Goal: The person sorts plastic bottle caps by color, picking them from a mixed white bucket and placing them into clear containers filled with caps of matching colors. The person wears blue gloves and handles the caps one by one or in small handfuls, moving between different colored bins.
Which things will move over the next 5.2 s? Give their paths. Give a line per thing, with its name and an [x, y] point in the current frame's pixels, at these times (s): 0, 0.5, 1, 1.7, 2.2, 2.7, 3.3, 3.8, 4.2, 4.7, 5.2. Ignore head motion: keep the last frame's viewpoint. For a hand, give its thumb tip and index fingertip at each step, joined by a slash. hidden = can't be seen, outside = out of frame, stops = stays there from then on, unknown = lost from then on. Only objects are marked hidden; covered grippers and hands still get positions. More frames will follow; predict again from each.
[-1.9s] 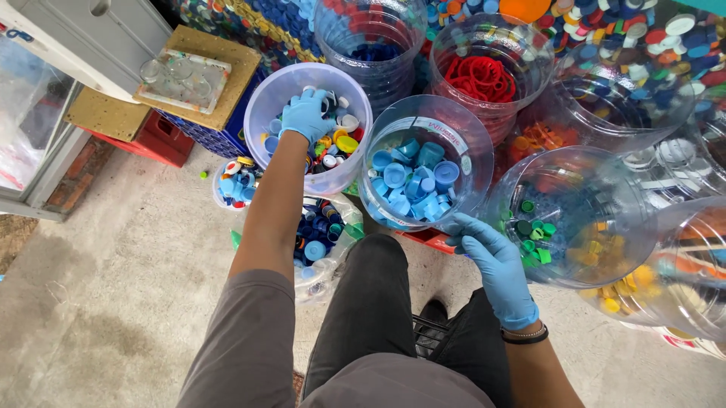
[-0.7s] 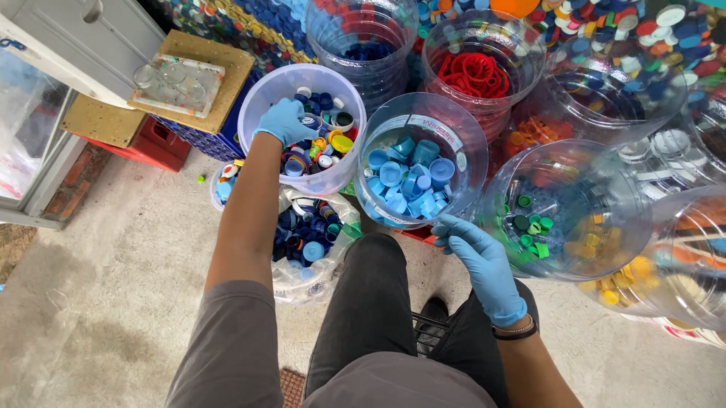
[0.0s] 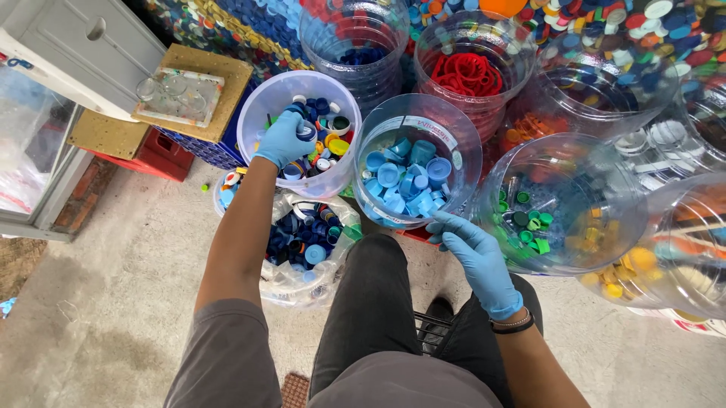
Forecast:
navy and white printed cap: [305, 131] [335, 108] [476, 110] hidden hidden hidden hidden hidden hidden hidden hidden
left hand: [311, 146]/[300, 131] [345, 127]/[332, 109] [458, 158]/[459, 119] [306, 160]/[301, 149] [311, 158]/[303, 145] [324, 137]/[321, 133] [336, 85]/[330, 90] [318, 69]/[315, 75] [322, 118]/[324, 101] [315, 111]/[312, 106] [315, 130]/[311, 121]
right hand: [443, 234]/[434, 213] [392, 178]/[394, 149] [480, 119]/[489, 95] outside [597, 163]/[587, 137] [451, 221]/[441, 200] [416, 199]/[406, 182] [419, 205]/[412, 186] [414, 206]/[406, 186] [388, 178]/[384, 158] [302, 87]/[295, 104]

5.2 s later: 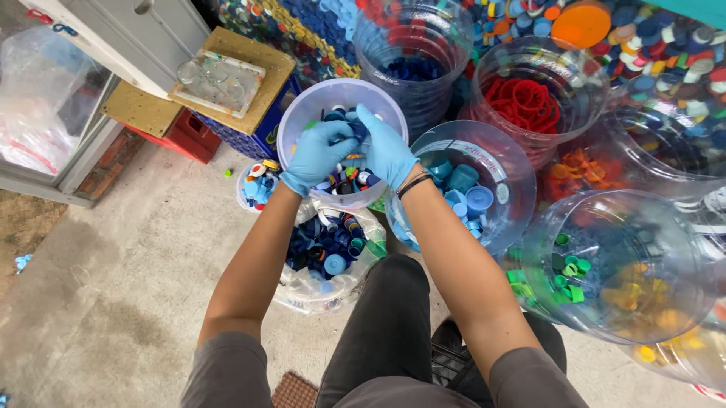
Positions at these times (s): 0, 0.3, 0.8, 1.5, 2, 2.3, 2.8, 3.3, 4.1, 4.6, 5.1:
left hand: [360, 143]/[358, 134] [351, 141]/[342, 112] [332, 166]/[332, 166] [339, 165]/[337, 157] [338, 163]/[338, 156] [339, 163]/[338, 156] [336, 161]/[336, 159] [333, 159]/[339, 155] [328, 154]/[336, 147] [321, 152]/[322, 124] [317, 155]/[315, 125]
right hand: [357, 101]/[345, 115] [359, 106]/[356, 101] [399, 50]/[404, 36] [364, 175]/[361, 161] [357, 180]/[360, 166] [360, 169]/[363, 168] [415, 55]/[408, 28] [359, 166]/[362, 164] [367, 154]/[373, 158] [403, 43]/[409, 32] [337, 137]/[334, 137]

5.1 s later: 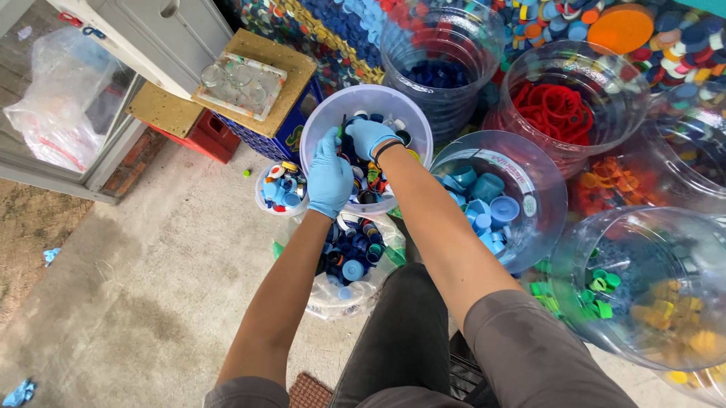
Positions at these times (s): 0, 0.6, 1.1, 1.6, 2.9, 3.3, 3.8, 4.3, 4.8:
left hand: [339, 161]/[338, 131] [339, 163]/[339, 132] [342, 159]/[340, 127] [347, 162]/[348, 133] [365, 164]/[346, 123] [374, 161]/[355, 115] [430, 185]/[427, 131] [353, 148]/[358, 134] [353, 152]/[353, 147]
right hand: [358, 142]/[355, 142] [365, 130]/[361, 133] [437, 36]/[447, 9] [365, 134]/[362, 128] [436, 69]/[426, 66] [415, 98]/[416, 103] [457, 184]/[477, 140] [489, 223]/[496, 198] [489, 232]/[493, 209]

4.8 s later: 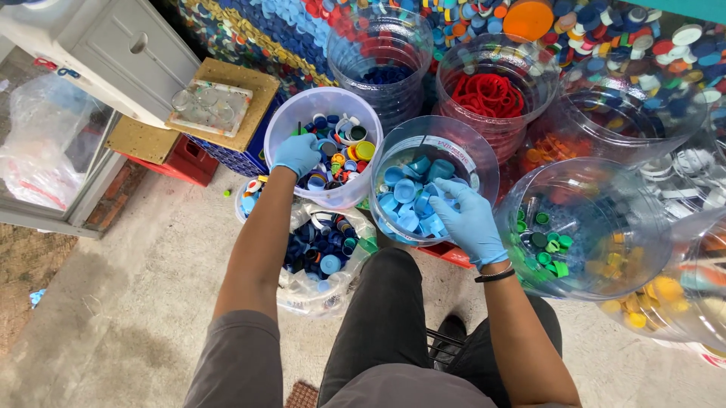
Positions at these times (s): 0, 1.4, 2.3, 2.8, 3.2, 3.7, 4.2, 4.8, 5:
large pale blue cap: hidden hidden hidden hidden hidden [333, 145] [417, 185] [461, 188] [461, 188]
left hand: [316, 153]/[316, 149] [326, 132]/[325, 110] [350, 63]/[347, 66] [342, 151]/[334, 142] [341, 163]/[329, 154] [347, 162]/[334, 134] [392, 199]/[387, 164] [339, 175]/[338, 166] [339, 175]/[337, 169]
right hand: [432, 199]/[435, 180] [406, 96]/[404, 80] [411, 143]/[402, 132] [433, 168]/[422, 156] [446, 189]/[436, 176] [439, 197]/[435, 181] [421, 190]/[424, 178] [444, 221]/[443, 201] [446, 220]/[444, 201]

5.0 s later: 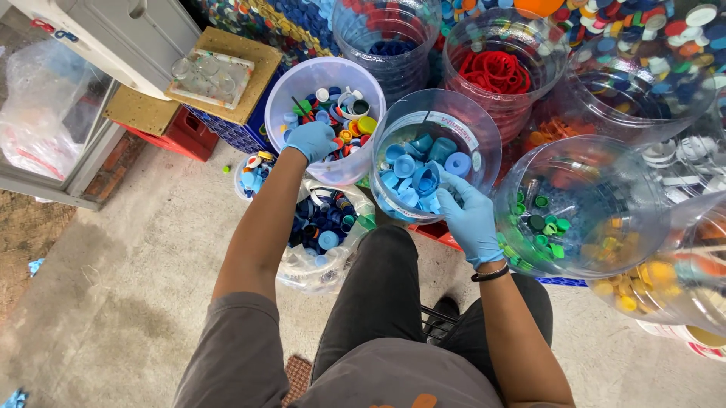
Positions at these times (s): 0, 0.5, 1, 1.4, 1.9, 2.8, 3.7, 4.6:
red-orange cap: hidden hidden [411, 123] [623, 74] hidden hidden hidden hidden
bunch of yellow caps: [366, 125] [366, 125] [366, 125] [366, 125] [366, 125] hidden hidden [350, 100]
left hand: [337, 146]/[335, 140] [341, 132]/[341, 132] [353, 134]/[358, 137] [336, 115]/[335, 102] [341, 125]/[342, 121] [346, 118]/[345, 117] [369, 127]/[372, 123] [362, 104]/[354, 100]
right hand: [440, 188]/[440, 170] [383, 158]/[386, 135] [404, 129]/[408, 116] [617, 75]/[628, 59] [630, 94]/[645, 76] [579, 167]/[583, 144] [569, 181]/[569, 158] [468, 232]/[462, 212]

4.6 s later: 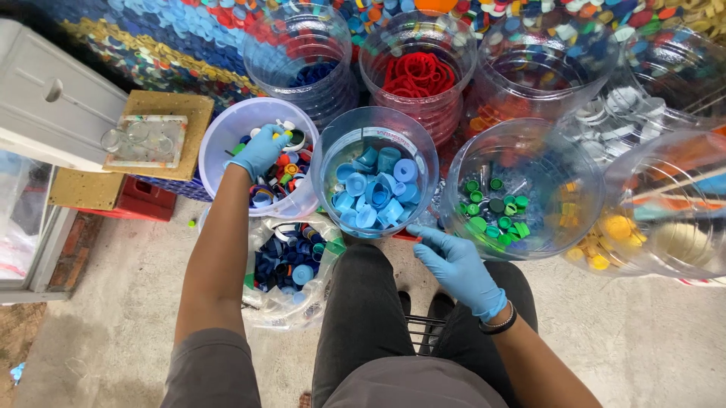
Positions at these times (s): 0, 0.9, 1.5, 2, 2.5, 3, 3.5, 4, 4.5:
bunch of yellow caps: [282, 135] [312, 146] [419, 165] [626, 194] [626, 228] stops
small orange-yellow cap: hidden hidden hidden hidden hidden [290, 167] [297, 163] [310, 156] [459, 212]
left hand: [293, 138]/[286, 135] [332, 160]/[329, 134] [345, 183]/[323, 116] [274, 185]/[273, 160] [282, 194]/[274, 153] [266, 169]/[271, 159] [293, 176]/[296, 167] [315, 160]/[315, 140] [435, 247]/[439, 200]
right hand: [415, 246]/[405, 227] [317, 127]/[306, 129] [415, 163]/[416, 144] [710, 173]/[725, 180] [702, 178]/[703, 159] [553, 212]/[541, 192] [481, 232]/[467, 212] [412, 233]/[412, 198] [462, 216]/[460, 193]

